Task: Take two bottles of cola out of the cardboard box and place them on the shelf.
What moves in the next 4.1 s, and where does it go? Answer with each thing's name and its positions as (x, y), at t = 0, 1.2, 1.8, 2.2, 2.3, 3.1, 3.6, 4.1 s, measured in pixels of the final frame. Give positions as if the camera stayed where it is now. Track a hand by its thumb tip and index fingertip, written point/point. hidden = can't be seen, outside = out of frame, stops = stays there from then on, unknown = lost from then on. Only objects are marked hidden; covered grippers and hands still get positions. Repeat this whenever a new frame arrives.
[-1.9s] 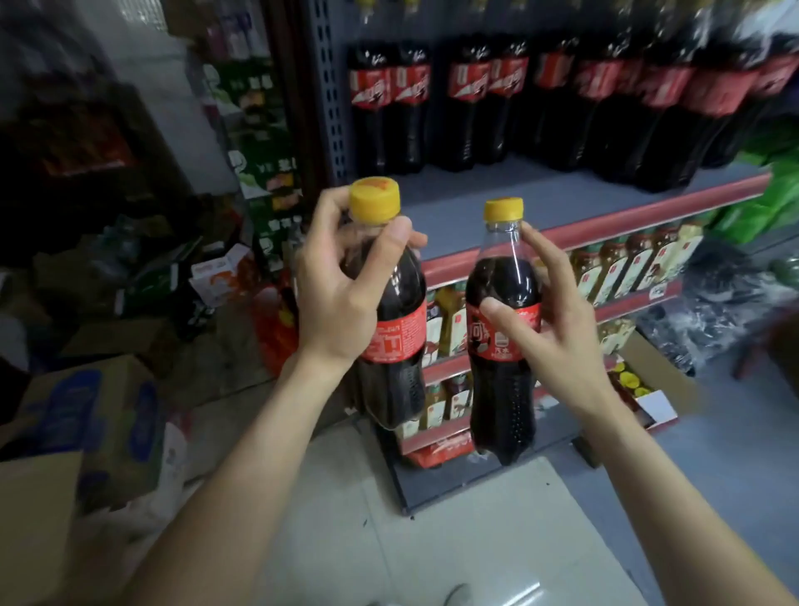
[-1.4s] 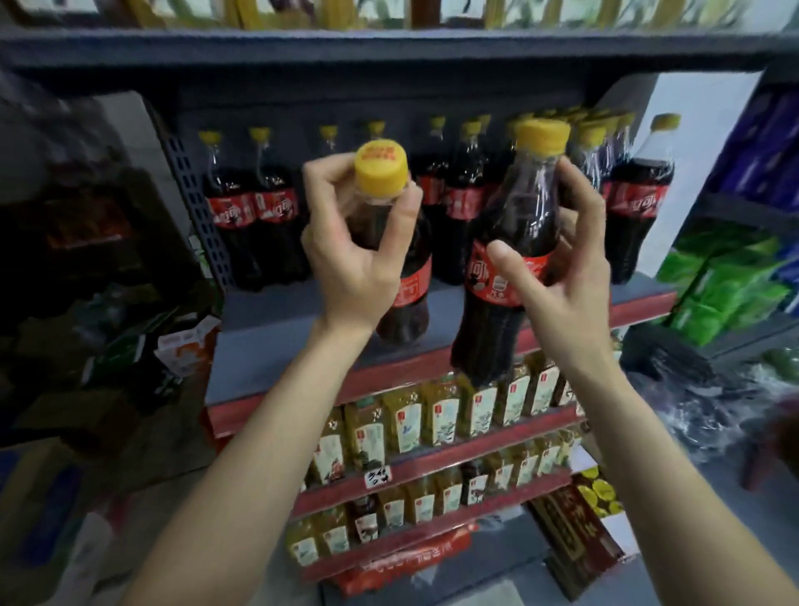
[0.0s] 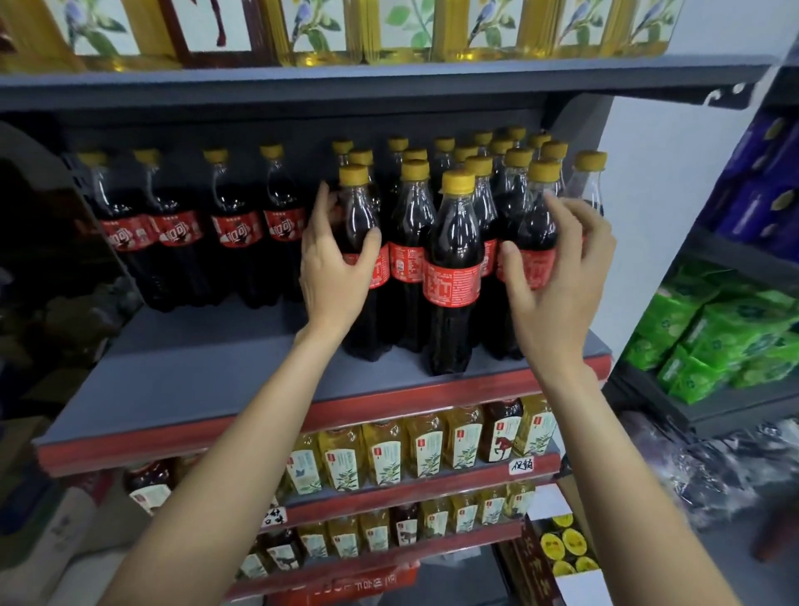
left hand: (375, 229)/(328, 188) outside outside outside outside outside outside outside
right hand: (514, 236)/(553, 196) outside outside outside outside outside outside outside

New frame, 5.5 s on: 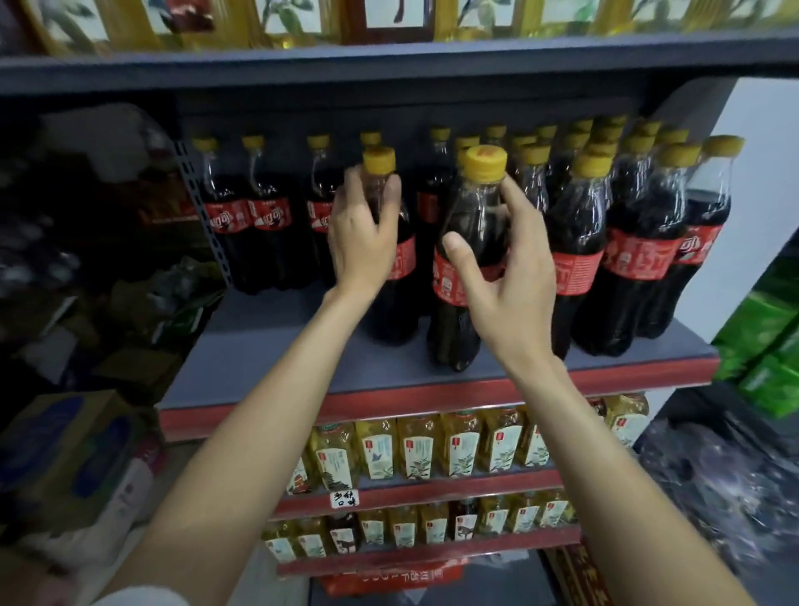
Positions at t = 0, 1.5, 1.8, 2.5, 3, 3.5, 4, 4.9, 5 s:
left hand: (392, 176)/(374, 174) outside outside outside outside outside outside outside outside
right hand: (455, 229)/(507, 176) (100, 541)/(101, 505) outside outside outside outside outside outside outside

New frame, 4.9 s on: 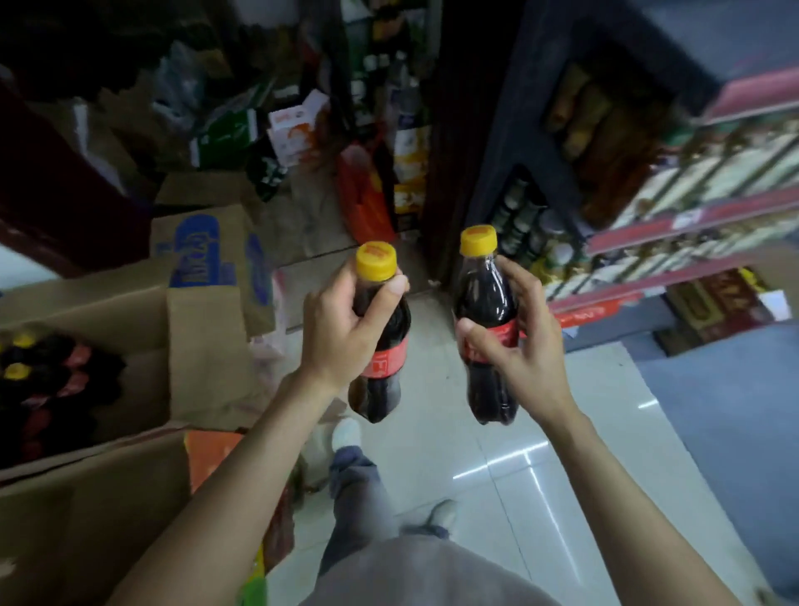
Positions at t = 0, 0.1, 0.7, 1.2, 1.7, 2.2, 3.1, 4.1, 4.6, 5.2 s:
cola bottle with yellow cap: (378, 337) (466, 329) outside outside outside outside hidden hidden hidden hidden
cola bottle with yellow cap: (487, 329) (593, 331) outside outside outside outside hidden hidden hidden hidden
cola bottle with yellow cap: (69, 377) (69, 377) (69, 377) (69, 377) (69, 377) (69, 377) (69, 377) (69, 377) (62, 382) (41, 318)
cola bottle with yellow cap: (75, 349) (75, 349) (75, 349) (75, 349) (75, 349) (75, 349) (75, 349) (75, 349) (74, 351) (79, 289)
left hand: (397, 267)/(395, 276) (519, 255)/(491, 264) outside outside outside outside (501, 354)/(477, 347) (40, 384)/outside (77, 369)/(37, 390) (62, 311)/(26, 309)
right hand: (461, 323)/(491, 261) (569, 311)/(603, 248) outside outside outside outside (524, 288)/(498, 282) (57, 343)/(34, 324) (84, 362)/(56, 336) (60, 309)/(63, 266)

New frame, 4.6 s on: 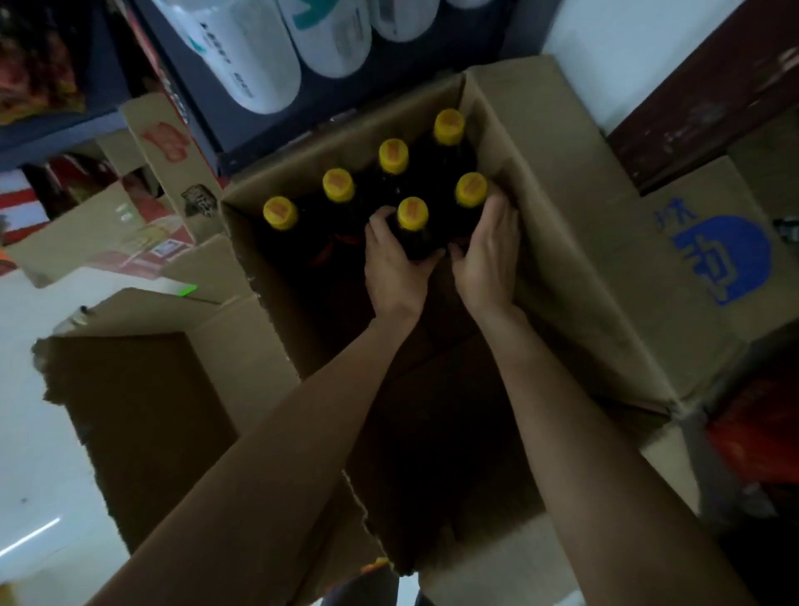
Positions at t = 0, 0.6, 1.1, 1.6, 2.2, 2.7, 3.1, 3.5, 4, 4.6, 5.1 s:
cola bottle with yellow cap: (413, 235) (600, 364) hidden hidden hidden hidden hidden hidden hidden hidden hidden
cola bottle with yellow cap: (466, 217) (730, 443) hidden hidden hidden hidden hidden hidden hidden hidden hidden
left hand: (440, 248)/(393, 211) (641, 435)/(607, 301) unknown
right hand: (452, 248)/(487, 188) (644, 418)/outside unknown

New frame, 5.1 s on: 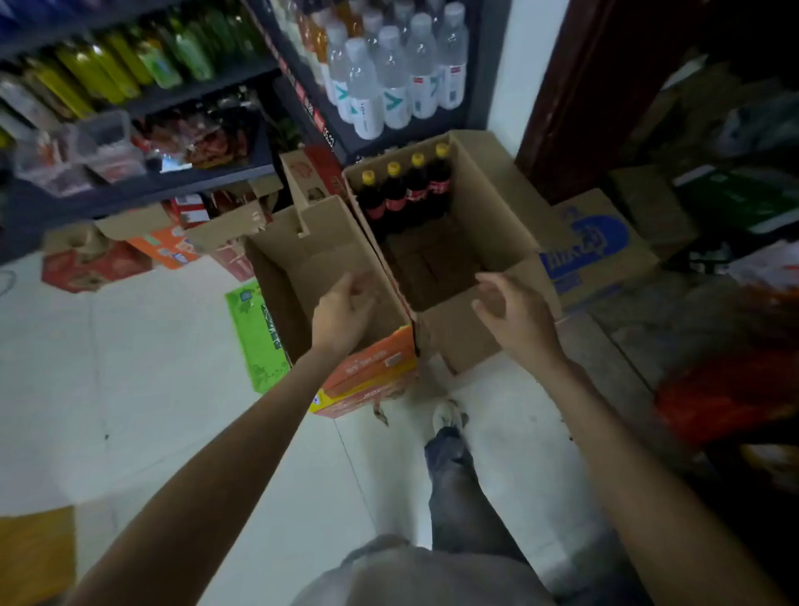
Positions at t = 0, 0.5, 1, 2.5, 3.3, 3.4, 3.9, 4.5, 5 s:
cola bottle with yellow cap: (373, 206) (373, 206) (370, 197) (773, 535) hidden hidden hidden hidden hidden
cola bottle with yellow cap: (396, 199) (396, 199) (395, 193) outside hidden hidden hidden hidden hidden
left hand: (377, 296)/(372, 280) (370, 190)/(359, 174) (373, 189)/(363, 170) outside unknown
right hand: (474, 303)/(477, 277) (411, 192)/(414, 166) (387, 197)/(396, 169) outside unknown

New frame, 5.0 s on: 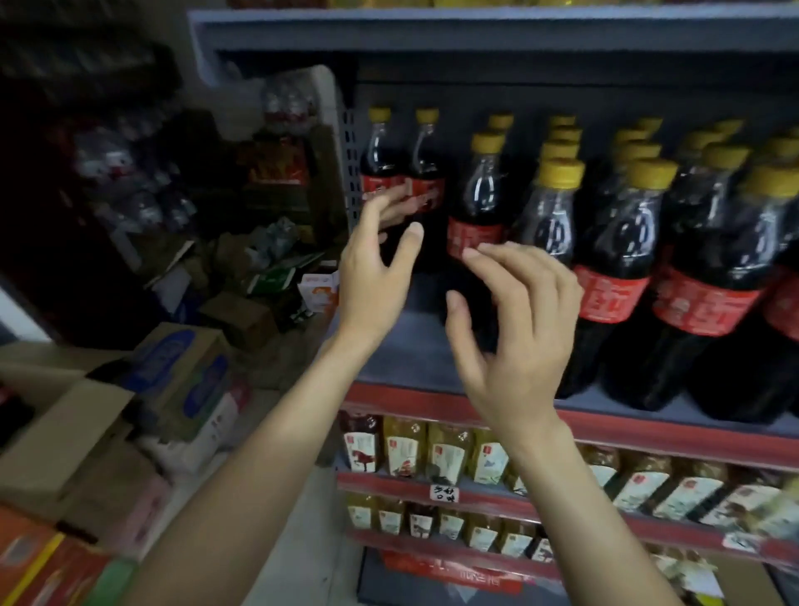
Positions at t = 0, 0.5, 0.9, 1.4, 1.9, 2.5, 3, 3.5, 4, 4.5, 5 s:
cola bottle with yellow cap: outside outside outside outside outside outside outside outside (88, 391) (261, 251) (412, 245)
cola bottle with yellow cap: outside outside outside outside outside outside outside outside (140, 421) (354, 281) (458, 255)
left hand: (418, 221)/(406, 187) outside outside outside outside outside outside outside (9, 387)/(6, 335) (226, 254)/(174, 182) (413, 226)/(389, 178)
right hand: (462, 282)/(477, 249) (38, 461)/(43, 440) outside outside outside outside outside outside (65, 359)/(99, 333) (330, 199)/(323, 198) (447, 183)/(482, 164)

